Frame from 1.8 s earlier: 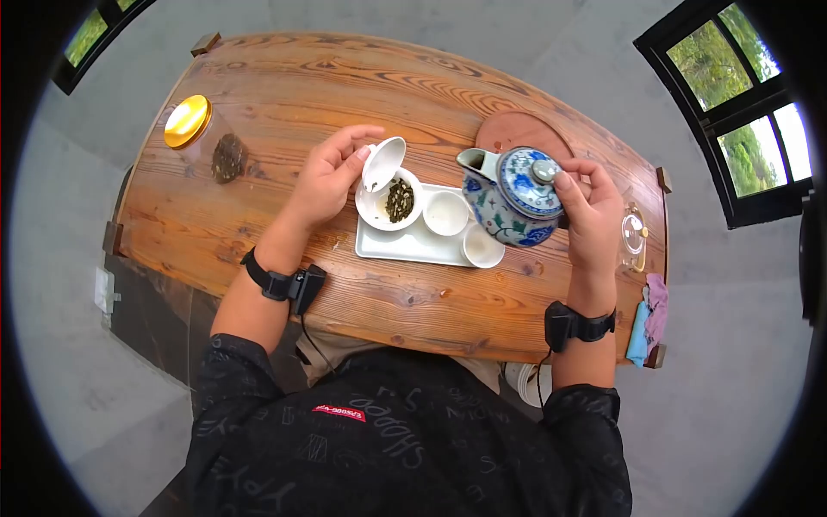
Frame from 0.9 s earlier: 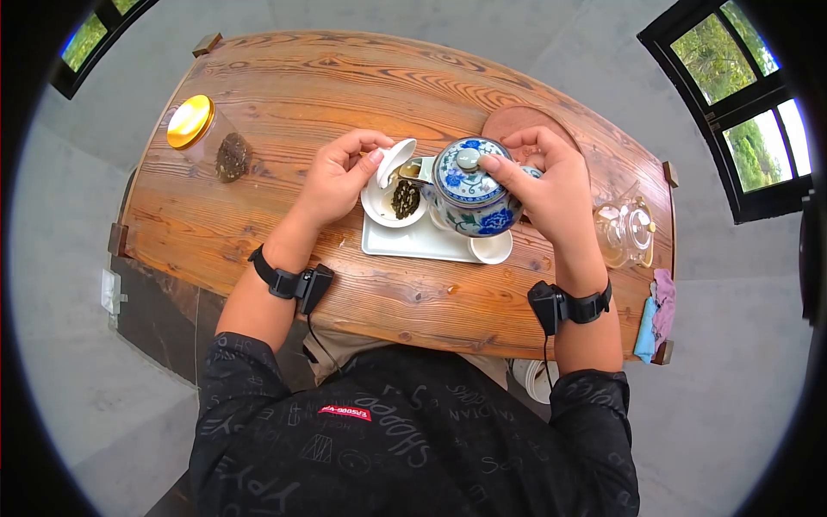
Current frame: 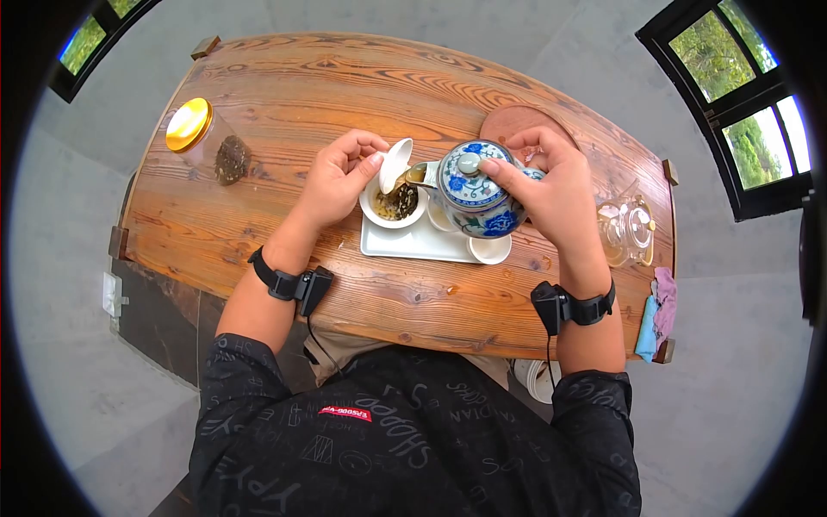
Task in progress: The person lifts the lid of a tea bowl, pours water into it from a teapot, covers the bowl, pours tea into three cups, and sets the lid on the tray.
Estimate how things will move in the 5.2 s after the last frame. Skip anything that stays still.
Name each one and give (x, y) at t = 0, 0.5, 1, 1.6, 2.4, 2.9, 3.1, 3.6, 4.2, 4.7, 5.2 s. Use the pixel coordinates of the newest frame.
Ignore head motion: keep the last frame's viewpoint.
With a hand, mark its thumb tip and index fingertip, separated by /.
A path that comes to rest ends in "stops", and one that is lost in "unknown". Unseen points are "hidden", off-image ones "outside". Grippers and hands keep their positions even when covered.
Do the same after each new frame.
blue and white floral teapot: (477, 190) (488, 190) (499, 193) (501, 192) (494, 184) (490, 182) (489, 180) (563, 167) (562, 177) stops
white tea bowl lid: (395, 165) (393, 174) (387, 166) (384, 164) (381, 163) (382, 161) (382, 161) (380, 160) (382, 163) (382, 164) (386, 180)
left hand: (380, 158)/(386, 148) (378, 156)/(388, 156) (373, 148)/(385, 148) (370, 145)/(379, 147) (366, 144)/(375, 145) (367, 144)/(374, 145) (366, 144)/(373, 146) (368, 146)/(372, 147) (370, 150)/(370, 142) (374, 154)/(373, 138) (383, 174)/(382, 157)
right hand: (480, 163)/(506, 150) (491, 162)/(511, 152) (500, 166)/(525, 156) (502, 166)/(526, 155) (496, 157)/(521, 144) (492, 154)/(517, 144) (499, 150)/(521, 144) (612, 160)/(603, 164) (597, 174)/(593, 180) (594, 176)/(591, 181) (602, 186)/(609, 185)

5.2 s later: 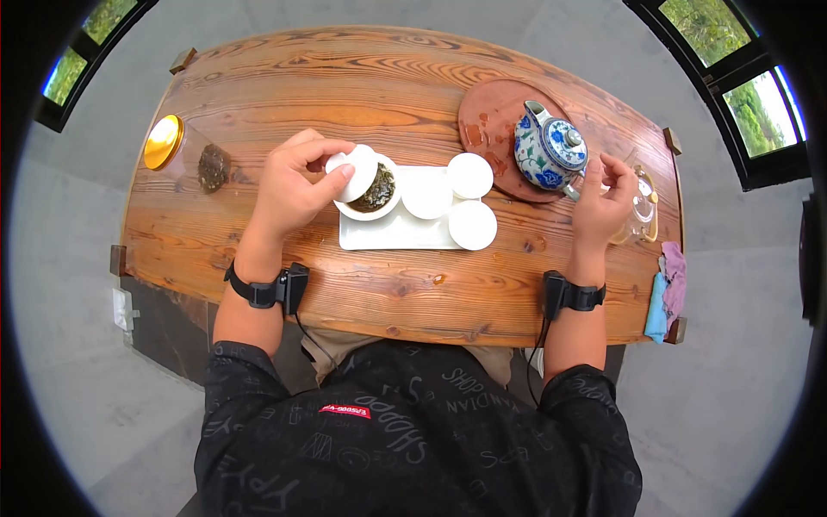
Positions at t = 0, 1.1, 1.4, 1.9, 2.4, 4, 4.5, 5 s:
white tea bowl lid: (353, 172) (368, 182) (368, 182) (369, 182) (369, 183) (365, 183) stops
left hand: (349, 167)/(348, 149) (371, 187)/(369, 165) (373, 186)/(369, 163) (376, 187)/(371, 164) (374, 188)/(370, 166) (367, 211)/(361, 180) (371, 222)/(360, 177) (360, 219)/(358, 179)

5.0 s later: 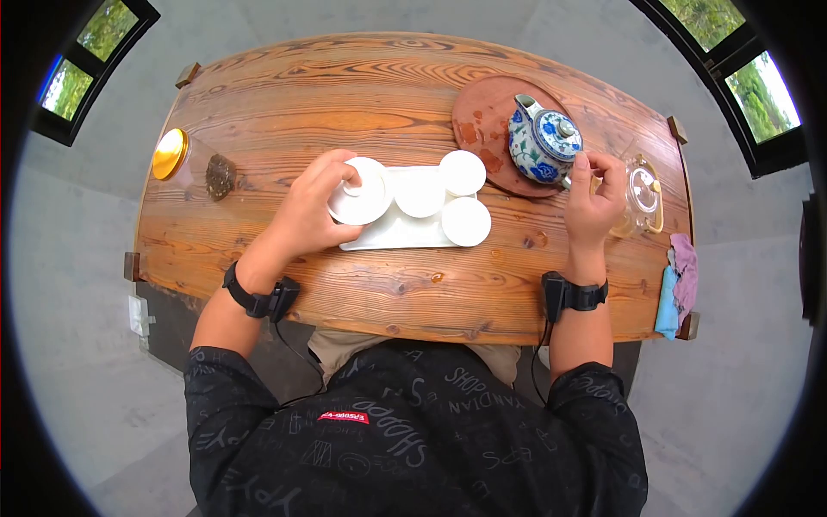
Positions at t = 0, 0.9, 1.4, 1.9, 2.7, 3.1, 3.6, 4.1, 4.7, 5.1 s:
white tea bowl lid: (358, 189) (397, 189) (422, 179) (447, 169) (451, 166) (453, 173) (454, 181) (459, 217) (464, 220) (463, 223)
white tea bowl: (360, 193) (404, 191) (429, 182) (453, 173) (458, 170) (459, 177) (461, 185) (464, 221) (469, 224) (469, 226)
left hand: (357, 220)/(352, 182) (380, 213)/(399, 174) unknown
right hand: (576, 155)/(582, 156) (576, 155)/(582, 159) (576, 156)/(582, 158) (569, 157)/(574, 160) (493, 197)/(478, 170) (493, 202)/(483, 183) (479, 249)/(498, 221) (481, 253)/(495, 226) (487, 254)/(502, 230) (488, 254)/(504, 231)

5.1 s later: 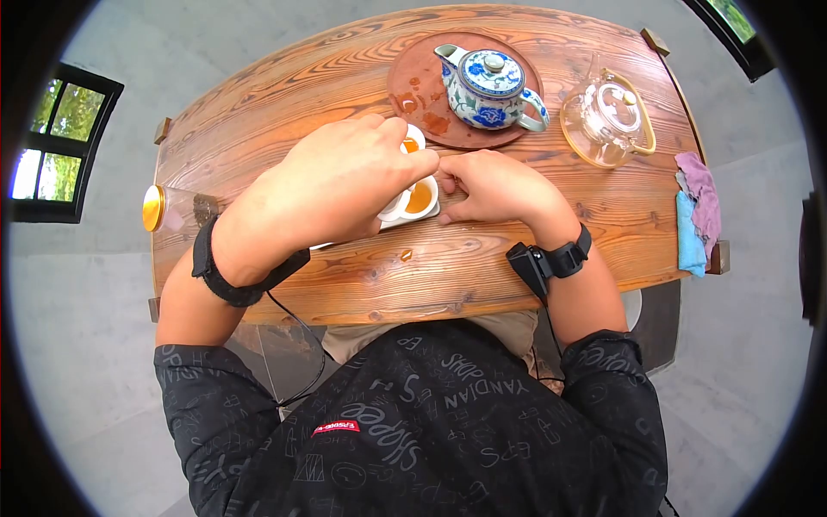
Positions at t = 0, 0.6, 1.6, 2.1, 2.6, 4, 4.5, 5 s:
white tea bowl lid: (389, 196) (390, 197) (380, 190) (384, 192) (386, 193) (345, 181) stops
white tea bowl: (390, 199) (392, 200) (383, 193) (385, 195) (387, 195) (346, 185) stops
left hand: (362, 206)/(410, 169) (362, 207)/(413, 171) (353, 199)/(410, 159) (357, 196)/(414, 159) (359, 197)/(411, 162) (316, 191)/(364, 150) stops
right hand: (448, 221)/(460, 192) (448, 221)/(461, 191) (430, 218)/(440, 194) (431, 218)/(436, 192) (432, 219)/(436, 192) (448, 211)/(458, 183) stops

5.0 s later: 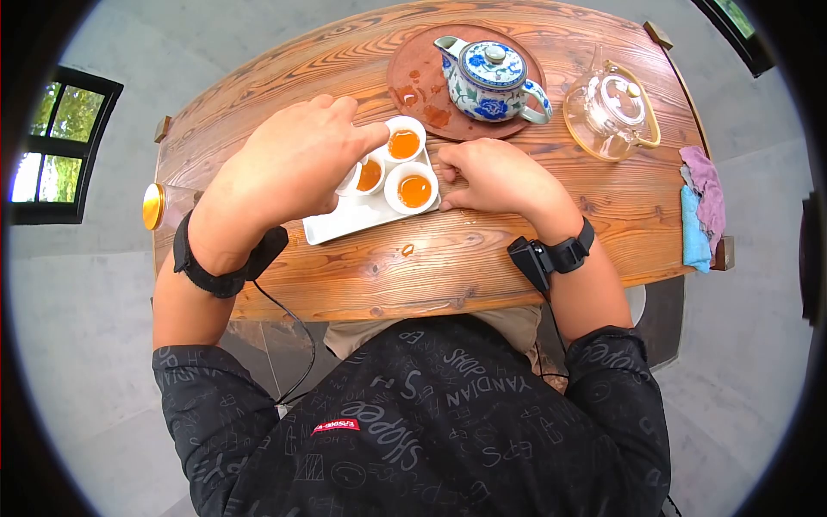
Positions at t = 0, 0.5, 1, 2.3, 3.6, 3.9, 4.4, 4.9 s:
white tea bowl lid: (344, 173) (343, 172) (332, 169) (306, 181) (302, 182) (298, 183) (289, 172) (287, 176)
white tea bowl: (345, 177) (345, 176) (335, 173) (310, 184) stops
left hand: (315, 185)/(362, 141) (317, 181)/(364, 139) (312, 189)/(336, 146) (325, 204)/(294, 182) (322, 204)/(289, 185) (299, 190)/(286, 184) (271, 169)/(273, 177) (267, 165)/(273, 168)
right hand: (451, 205)/(460, 177) (451, 206)/(459, 177) (451, 204)/(459, 176) (445, 173)/(458, 154) (444, 174)/(456, 154) (445, 173)/(456, 153) (443, 172)/(455, 153) (442, 167)/(454, 154)

